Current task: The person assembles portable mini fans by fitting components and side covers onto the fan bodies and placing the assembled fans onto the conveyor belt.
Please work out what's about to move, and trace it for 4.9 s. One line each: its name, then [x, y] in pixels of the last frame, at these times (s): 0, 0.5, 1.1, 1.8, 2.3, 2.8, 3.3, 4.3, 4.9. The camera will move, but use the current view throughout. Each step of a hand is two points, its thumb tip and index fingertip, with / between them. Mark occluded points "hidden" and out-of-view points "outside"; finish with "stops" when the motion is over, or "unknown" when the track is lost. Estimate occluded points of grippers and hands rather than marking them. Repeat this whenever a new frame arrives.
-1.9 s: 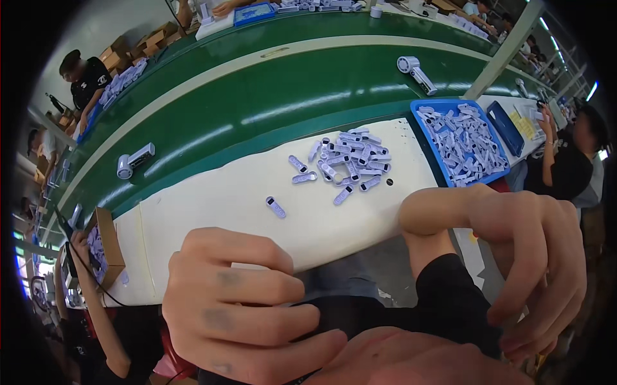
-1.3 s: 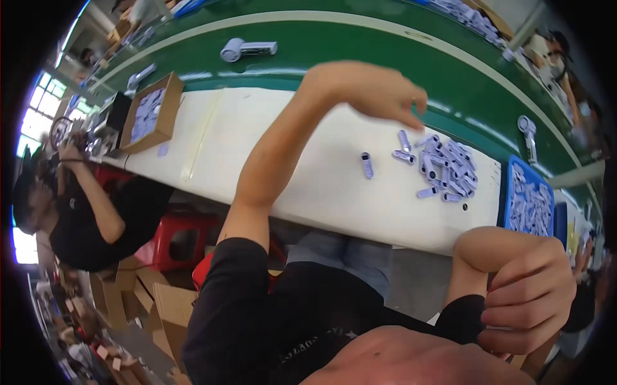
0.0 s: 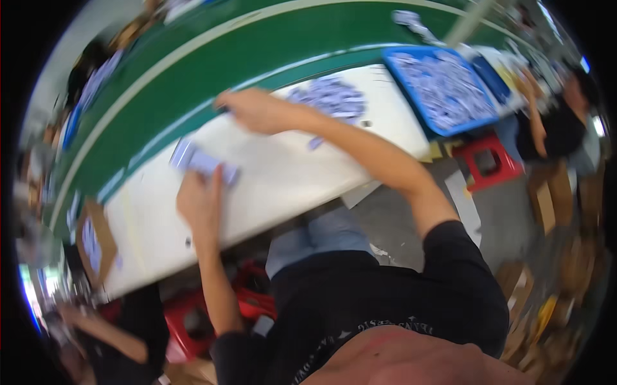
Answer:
lavender mini fan: [202, 163] [194, 125] [194, 81] [197, 86] [200, 88] [191, 94] [182, 95] [192, 87] [188, 90]
lavender fan side cover: [222, 108] [206, 101] [233, 73] [227, 88] [230, 93] [227, 106] [208, 110] [216, 102] [216, 104]
left hand: [219, 168]/[204, 181] [189, 133]/[180, 128] [198, 86]/[213, 77] [207, 89]/[219, 81] [210, 93]/[217, 82] [224, 92]/[216, 92] [188, 97]/[213, 88] [194, 90]/[219, 80] [199, 90]/[221, 80]
right hand: [235, 116]/[220, 106] [208, 119]/[206, 98] [234, 79]/[232, 63] [231, 94]/[228, 79] [232, 101]/[230, 86] [229, 113]/[229, 104] [217, 120]/[220, 99] [218, 113]/[226, 91] [219, 110]/[228, 87]

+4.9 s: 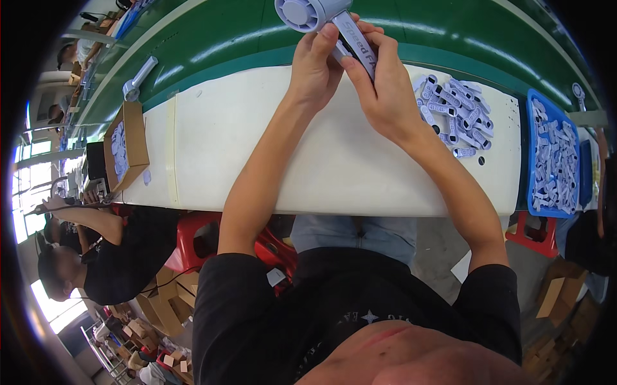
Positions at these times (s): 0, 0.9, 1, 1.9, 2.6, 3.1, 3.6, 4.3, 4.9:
lavender mini fan: [334, 27] [337, 24] [342, 25] [334, 60] [337, 64] [343, 34] [341, 32] outside outside
lavender fan side cover: [342, 48] [347, 41] [348, 39] [342, 73] [339, 76] [354, 43] [348, 48] outside [428, 2]
left hand: [331, 24]/[358, 21] [349, 25]/[354, 25] [340, 49]/[329, 43] [339, 74]/[339, 45] [336, 76]/[337, 48] [344, 44]/[334, 42] [344, 43]/[352, 50] [326, 32]/[327, 45] [333, 39]/[331, 51]
right hand: [346, 61]/[366, 35] [351, 54]/[361, 31] [352, 55]/[365, 35] [359, 75]/[348, 45] [357, 80]/[351, 52] [352, 56]/[342, 49] [340, 70]/[339, 56] [411, 7]/outside [423, 4]/outside

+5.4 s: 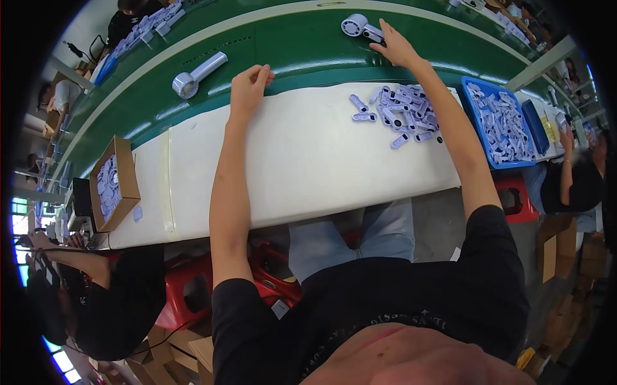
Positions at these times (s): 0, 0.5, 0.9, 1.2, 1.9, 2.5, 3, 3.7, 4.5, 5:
lavender mini fan: [362, 29] [379, 30] [398, 33] [417, 37] stops
lavender mini fan: [198, 75] [198, 75] [198, 75] [198, 75] [198, 75] [241, 61] [240, 61] [279, 60] [304, 57] [307, 62]
lavender fan side cover: [372, 35] [388, 36] [406, 38] [424, 41] stops
lavender fan side cover: [358, 103] [358, 103] [358, 103] [358, 103] [358, 103] [351, 107] [327, 86] [311, 69] [316, 45] [316, 48]
left hand: [270, 67]/[272, 76] [266, 67]/[267, 77] [267, 63]/[266, 73] [326, 262]/[310, 259] [306, 260]/[297, 259] [236, 66]/[210, 55] [217, 42]/[220, 36] [263, 35]/[284, 40] [283, 38]/[305, 34] [281, 42]/[301, 42]
right hand: [374, 42]/[378, 27] [420, 197]/[429, 192] [369, 173]/[379, 161] [384, 181]/[383, 169] [370, 198]/[371, 185] [359, 108]/[361, 96] [340, 108]/[338, 99] [313, 74]/[308, 70] [318, 50]/[317, 38] [321, 54]/[316, 36]

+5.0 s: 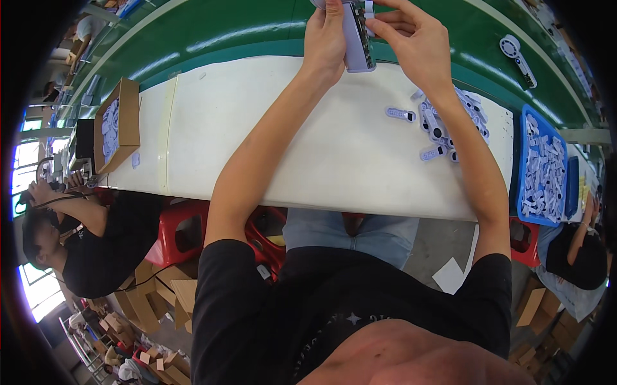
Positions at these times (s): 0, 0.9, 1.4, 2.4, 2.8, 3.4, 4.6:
lavender mini fan: [354, 29] [354, 40] [352, 48] [350, 16] [356, 52] [367, 56] [365, 60]
lavender fan side cover: [369, 15] [367, 25] [361, 35] [362, 32] [361, 65] [367, 67] [370, 73]
left hand: outside/[353, 2] [327, 3]/[347, 11] [358, 17]/[350, 15] [345, 29]/outside [348, 68]/[349, 40] [351, 68]/[355, 44] [359, 68]/[363, 47]
right hand: [374, 24]/[374, 1] [367, 32]/[368, 13] [358, 36]/[364, 28] [367, 40]/[372, 21] [369, 67]/[365, 44] [376, 80]/[380, 59] [379, 77]/[378, 51]

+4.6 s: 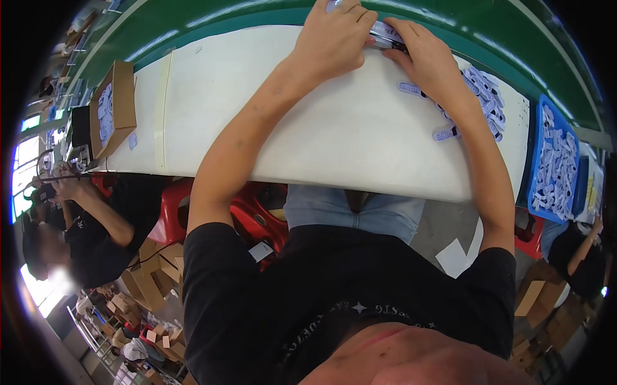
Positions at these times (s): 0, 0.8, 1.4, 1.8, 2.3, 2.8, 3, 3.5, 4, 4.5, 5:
lavender mini fan: [374, 29] [358, 27] outside outside [485, 4] [539, 28] stops
lavender fan side cover: [380, 42] [367, 41] outside [475, 12] [494, 17] [547, 43] stops
left hand: [366, 38]/[371, 16] [374, 39]/[373, 12] [369, 5]/[370, 4] [369, 10]/[375, 9] [355, 16]/[356, 11] [379, 56]/[375, 53] [372, 45]/[368, 45] [368, 46]/[364, 48] unknown
right hand: [388, 48]/[387, 21] [385, 44]/[384, 17] [461, 4]/outside [490, 31]/[496, 22] [468, 116]/[473, 96] [363, 75]/[386, 86] [349, 129]/[375, 131] [546, 368]/[568, 345] unknown

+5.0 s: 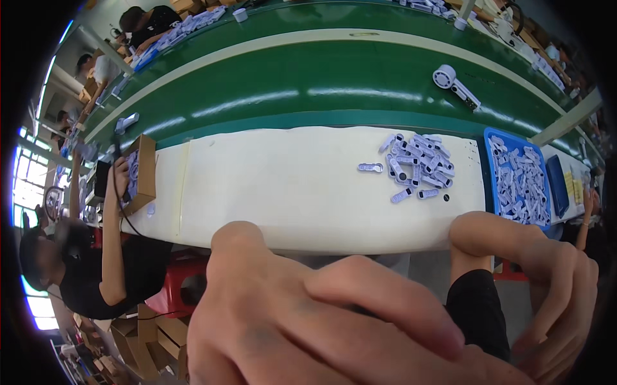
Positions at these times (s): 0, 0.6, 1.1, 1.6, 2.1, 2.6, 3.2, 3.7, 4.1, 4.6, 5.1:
left hand: outside outside outside [360, 358]/[332, 371] outside outside [376, 367]/[441, 330] [363, 309]/[363, 304] [393, 326]/[400, 313] [487, 367]/[478, 348] [435, 334]/[457, 327]

